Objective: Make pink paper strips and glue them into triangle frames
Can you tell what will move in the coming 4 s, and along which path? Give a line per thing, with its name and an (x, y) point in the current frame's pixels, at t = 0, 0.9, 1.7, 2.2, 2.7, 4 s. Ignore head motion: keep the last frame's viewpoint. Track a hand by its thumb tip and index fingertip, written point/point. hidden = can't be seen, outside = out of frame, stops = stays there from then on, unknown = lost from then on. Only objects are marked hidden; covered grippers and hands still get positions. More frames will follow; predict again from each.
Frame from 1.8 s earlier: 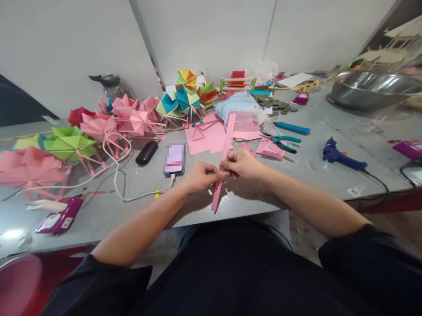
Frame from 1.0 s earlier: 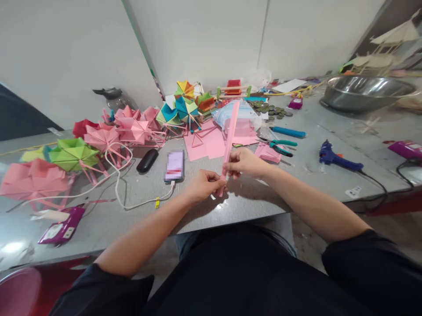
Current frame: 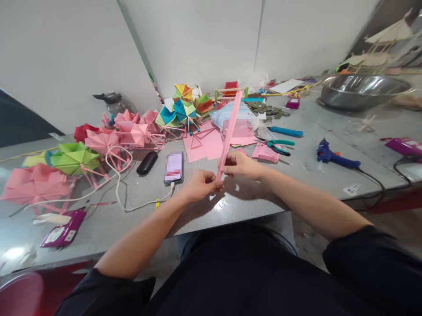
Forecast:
long folded pink paper strip: (229, 137) (228, 138) (225, 138) (229, 137) (216, 156) (218, 158)
left hand: (227, 182)/(219, 188) (224, 178)/(220, 184) (227, 177)/(225, 184) (227, 181)/(222, 188) (219, 168)/(222, 172) (221, 173)/(220, 177)
right hand: (219, 173)/(221, 172) (219, 177)/(219, 175) (212, 171)/(222, 174) (213, 166)/(222, 172) (209, 179)/(220, 184) (213, 168)/(220, 171)

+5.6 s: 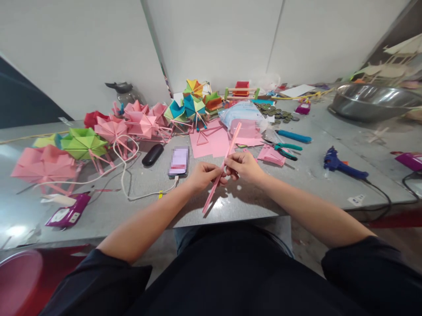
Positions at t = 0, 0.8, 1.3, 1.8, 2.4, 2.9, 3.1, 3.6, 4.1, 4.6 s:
long folded pink paper strip: (223, 167) (217, 184) (211, 190) (205, 195) (199, 200) (199, 204) (197, 204) (191, 208) (204, 195) (201, 191)
left hand: (229, 170)/(225, 178) (228, 174)/(222, 182) (227, 170)/(223, 177) (228, 168)/(222, 175) (227, 170)/(222, 176) (226, 169)/(220, 176) (226, 172)/(218, 179) (226, 176)/(216, 186) (228, 172)/(229, 175) (220, 171)/(222, 177)
right hand: (220, 159)/(227, 168) (222, 157)/(229, 165) (222, 158)/(226, 166) (222, 158)/(226, 165) (220, 161)/(227, 167) (219, 161)/(225, 177) (216, 165)/(230, 181) (232, 145)/(243, 161) (227, 154)/(238, 164) (227, 153)/(236, 164)

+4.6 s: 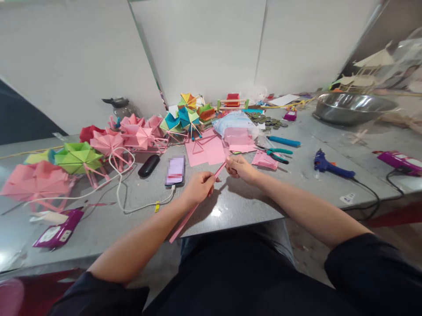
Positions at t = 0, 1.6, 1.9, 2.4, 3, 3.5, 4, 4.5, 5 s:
blue hot glue gun: (330, 167) (329, 148) (244, 156) (230, 163) (229, 164) (230, 162) (233, 159) (235, 157) (245, 149)
left hand: (216, 178)/(219, 184) (214, 177)/(216, 181) (210, 174)/(214, 177) (209, 172)/(211, 177) (209, 173)/(212, 178) (207, 174)/(212, 177) (207, 174)/(212, 178) (207, 174)/(212, 178) (212, 174)/(214, 179)
right hand: (222, 160)/(231, 170) (325, 148)/(325, 160) (240, 162)/(249, 168) (229, 167)/(231, 171) (226, 167)/(236, 173) (227, 165)/(237, 170) (229, 162)/(238, 167) (231, 159)/(239, 165) (241, 152)/(243, 153)

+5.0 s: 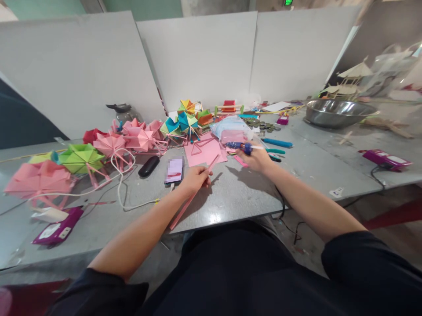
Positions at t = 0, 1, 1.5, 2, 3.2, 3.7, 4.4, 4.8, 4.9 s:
long folded pink paper strip: (195, 191) (202, 189) (200, 208) (204, 218) (203, 224) (204, 227) (195, 230) (199, 224) (197, 222)
blue hot glue gun: (240, 147) (314, 168) stops
left hand: (210, 172)/(212, 177) (216, 187)/(217, 191) (218, 207)/(224, 207) (219, 213)/(222, 218) (230, 221)/(232, 219) (230, 222)/(231, 223) (224, 202)/(218, 207) (232, 192)/(226, 196) (230, 192)/(224, 197)
right hand: (237, 151)/(239, 153) (314, 169)/(322, 157) (248, 205)/(244, 198) (245, 213)/(238, 218) (244, 218)/(241, 220) (247, 217)/(245, 223) (235, 197)/(235, 202) (226, 189)/(231, 195) (227, 191)/(233, 197)

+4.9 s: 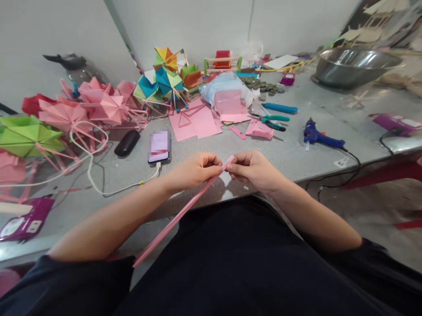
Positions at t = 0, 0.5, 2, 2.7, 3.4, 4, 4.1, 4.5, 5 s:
long folded pink paper strip: (187, 207) (180, 202) (183, 199) (190, 199) (190, 200) (198, 198) (198, 195) (193, 200) (194, 192)
left hand: (225, 171)/(218, 176) (211, 162)/(205, 167) (210, 158)/(204, 164) (213, 158)/(207, 163) (214, 157)/(207, 162) (211, 155)/(206, 159) (210, 154)/(205, 156) (208, 153)/(203, 156) (208, 158)/(204, 160)
right hand: (221, 169)/(229, 175) (237, 192)/(243, 187) (257, 186)/(283, 191) (273, 175)/(270, 173) (279, 166)/(271, 161) (250, 152)/(250, 154) (228, 149)/(234, 153) (193, 147)/(211, 154) (201, 146)/(212, 151)

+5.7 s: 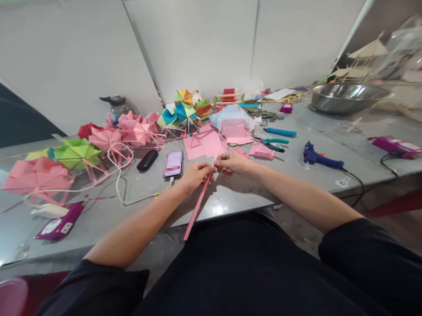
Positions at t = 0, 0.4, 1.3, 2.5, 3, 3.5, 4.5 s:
long folded pink paper strip: (201, 197) (198, 195) (199, 201) (199, 188) (200, 185) (201, 185) (195, 178)
blue hot glue gun: (320, 158) (320, 158) (320, 158) (320, 158) (315, 157) (302, 144) (225, 152)
left hand: (214, 169)/(215, 173) (214, 171)/(215, 175) (213, 171)/(214, 175) (210, 173)/(215, 170) (211, 171)/(214, 166) (210, 173)/(214, 168) (204, 163)/(208, 167)
right hand: (210, 166)/(217, 168) (212, 170)/(217, 171) (211, 158)/(219, 164) (261, 139)/(258, 135) (312, 160)/(312, 153) (294, 153)/(296, 157) (222, 158)/(228, 155)

